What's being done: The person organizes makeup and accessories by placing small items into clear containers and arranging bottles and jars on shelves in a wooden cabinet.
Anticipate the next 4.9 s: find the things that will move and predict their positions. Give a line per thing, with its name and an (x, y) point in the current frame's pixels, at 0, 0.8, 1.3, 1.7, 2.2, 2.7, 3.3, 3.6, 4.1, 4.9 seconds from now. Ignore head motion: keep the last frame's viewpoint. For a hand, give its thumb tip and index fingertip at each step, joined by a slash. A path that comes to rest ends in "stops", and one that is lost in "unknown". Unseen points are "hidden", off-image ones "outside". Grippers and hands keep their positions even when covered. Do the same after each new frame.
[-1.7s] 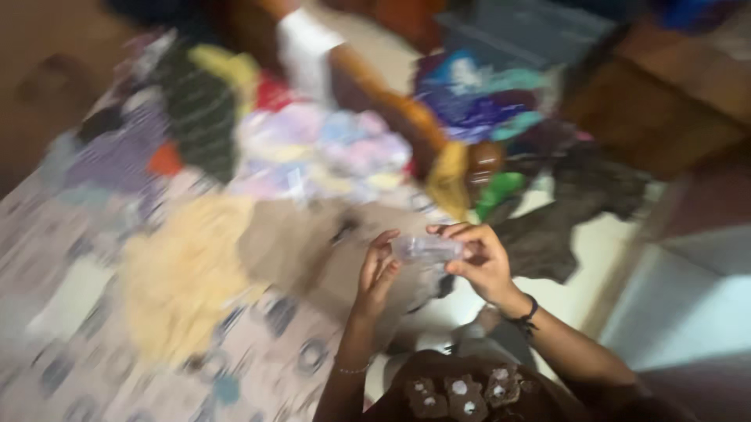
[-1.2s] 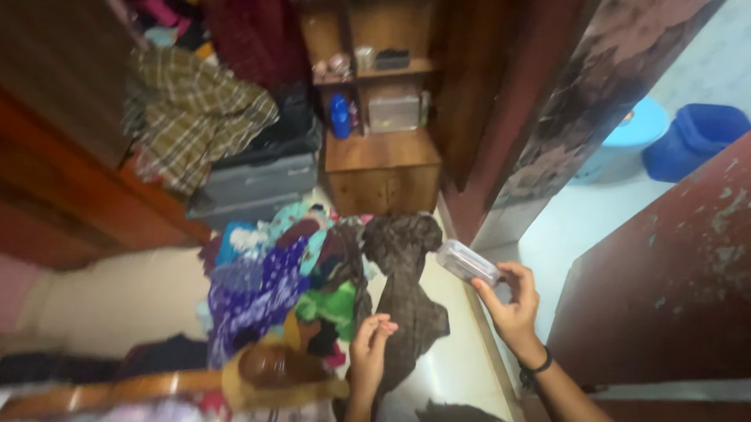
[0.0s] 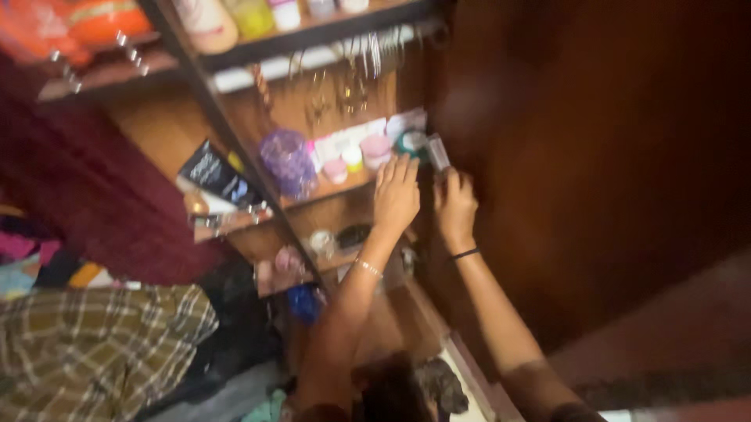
left hand: (416, 187)/(414, 163) (405, 158)/(404, 140) (404, 157)/(404, 142) (408, 154)/(407, 137) (429, 158)/(417, 132) (437, 152)/(423, 133) (437, 159)/(422, 136) (436, 185)/(433, 168) (411, 219)/(409, 204) (365, 184)/(344, 167)
right hand: (437, 180)/(447, 169) (426, 144)/(426, 119) (423, 140)/(426, 125) (425, 133)/(422, 121) (458, 190)/(461, 167) (479, 236)/(480, 222) (470, 251)/(469, 239) (459, 264)/(455, 254) (438, 277)/(433, 268) (420, 277)/(415, 268)

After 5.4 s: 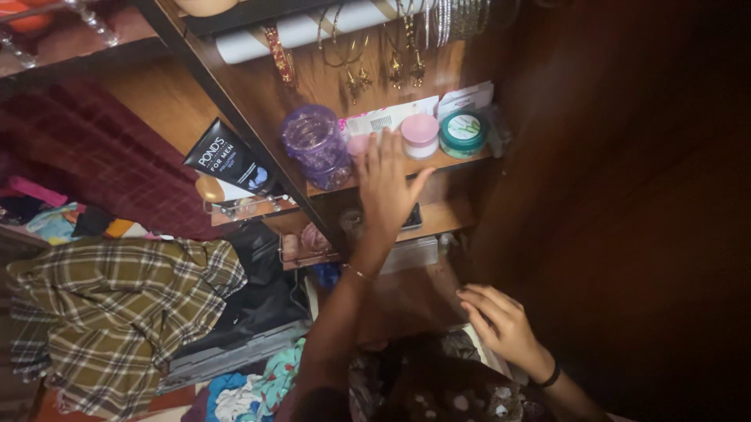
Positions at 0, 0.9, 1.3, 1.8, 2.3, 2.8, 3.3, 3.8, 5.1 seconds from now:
left hand: (432, 170)/(397, 133) (386, 402)/(369, 388) outside outside outside outside outside outside outside
right hand: (465, 306)/(462, 293) (416, 241)/(425, 214) (428, 282)/(435, 250) outside outside outside outside outside outside

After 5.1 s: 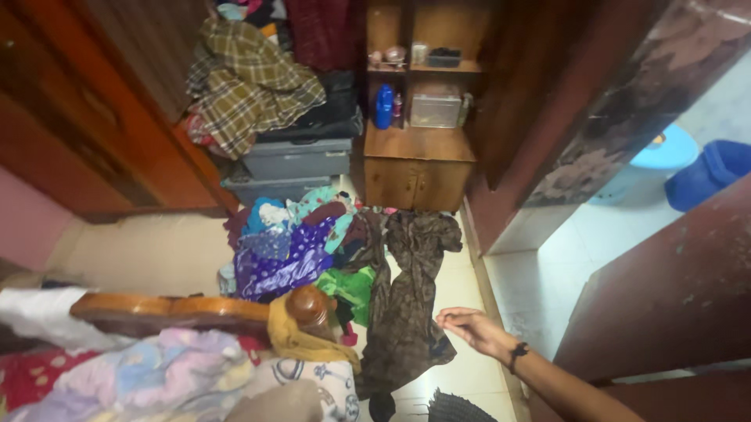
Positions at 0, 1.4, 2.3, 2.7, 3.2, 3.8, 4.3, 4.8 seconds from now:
white card of black bobby pins: hidden (416, 117) (430, 96) (431, 105) (443, 58) stops
left hand: (361, 393)/(352, 402) (419, 109)/(415, 105) (432, 88)/(432, 88) (426, 97)/(419, 97) (417, 111)/(412, 110) (399, 129)/(400, 131) (383, 185)/(377, 186) (438, 359)/(432, 364)
right hand: (450, 320)/(442, 316) (467, 69)/(462, 62) (472, 60)/(465, 59) (441, 93)/(434, 92) (464, 54)/(461, 50) (441, 87)/(438, 87) (375, 151)/(371, 159) (385, 305)/(384, 313)

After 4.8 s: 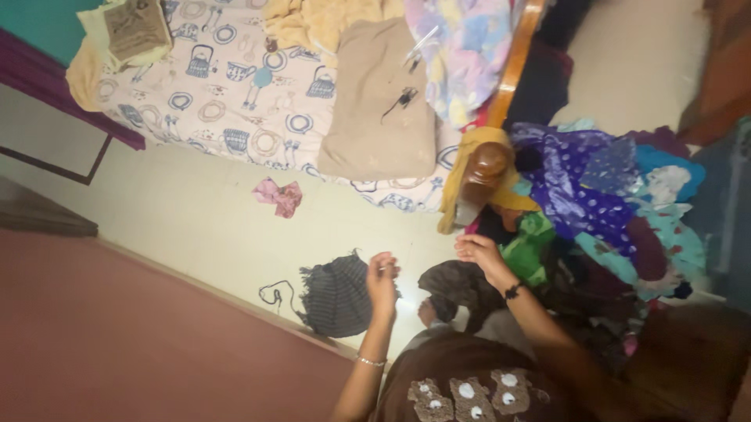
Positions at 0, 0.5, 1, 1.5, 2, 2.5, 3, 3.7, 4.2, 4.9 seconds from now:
bunch of black hair clips and bands: (406, 98) (406, 98) (404, 91) (395, 116) (425, 119) (414, 133) (439, 149) (513, 293) outside outside
left hand: (390, 262)/(390, 256) (337, 230)/(337, 225) (337, 148)/(338, 151) (363, 119)/(361, 120) (390, 70)/(388, 72) (403, 64)/(405, 63) (426, 88)/(429, 88) (560, 278)/(562, 279) outside unknown
right hand: (463, 241)/(457, 238) (408, 170)/(406, 166) (395, 92)/(401, 74) (397, 103)/(396, 102) (422, 107)/(426, 104) (412, 117)/(418, 115) (444, 129)/(450, 125) (546, 295)/(542, 287) outside outside

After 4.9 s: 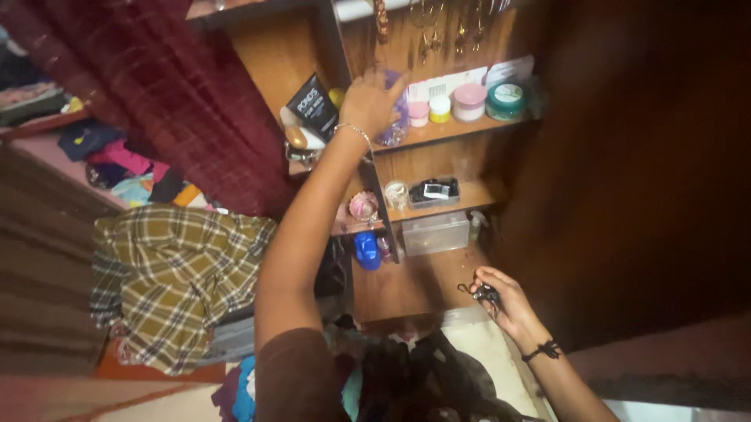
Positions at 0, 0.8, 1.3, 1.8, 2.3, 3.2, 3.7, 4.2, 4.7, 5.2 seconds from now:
bunch of black hair clips and bands: (485, 293) (470, 239) (461, 231) (451, 168) (412, 132) (417, 105) (448, 133) (457, 149) (459, 164) (463, 173)
left hand: (394, 106)/(404, 74) (389, 100)/(383, 88) (383, 108)/(382, 90) (376, 103)/(375, 99) (386, 99)/(386, 89) (381, 87)/(382, 71) (385, 113)/(387, 100) (384, 105)/(386, 88) (390, 121)/(379, 94) (378, 105)/(377, 92)
right hand: (484, 273)/(478, 272) (466, 221)/(461, 221) (457, 216)/(451, 216) (445, 151)/(440, 151) (406, 113)/(403, 113) (407, 84)/(403, 82) (440, 112)/(434, 111) (450, 128)/(444, 129) (453, 142)/(448, 142) (457, 152)/(452, 152)

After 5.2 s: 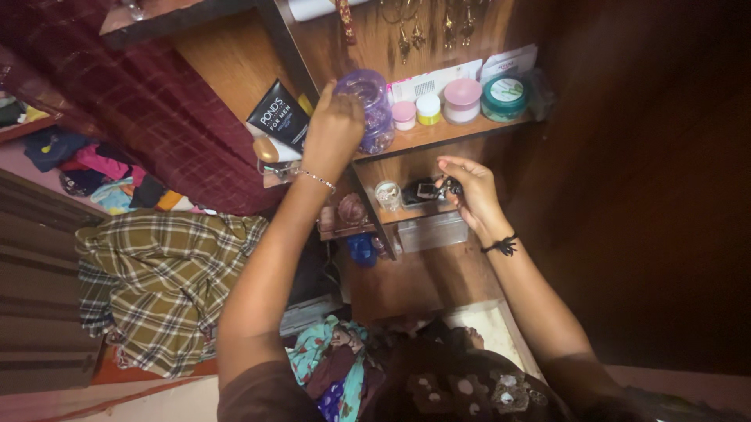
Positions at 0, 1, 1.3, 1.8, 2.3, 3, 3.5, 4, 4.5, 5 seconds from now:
bunch of black hair clips and bands: (452, 186) (415, 262) (415, 280) (412, 273) (414, 262) (436, 394) outside outside outside outside
left hand: (351, 114)/(348, 98) (411, 249)/(419, 248) (411, 266)/(413, 270) (407, 260)/(421, 250) (394, 254)/(416, 237) (425, 380)/(440, 370) outside outside outside outside
right hand: (444, 163)/(439, 162) (406, 268)/(403, 257) (408, 273)/(405, 262) (422, 273)/(410, 262) (441, 257)/(435, 247) (451, 387)/(442, 372) outside outside unknown

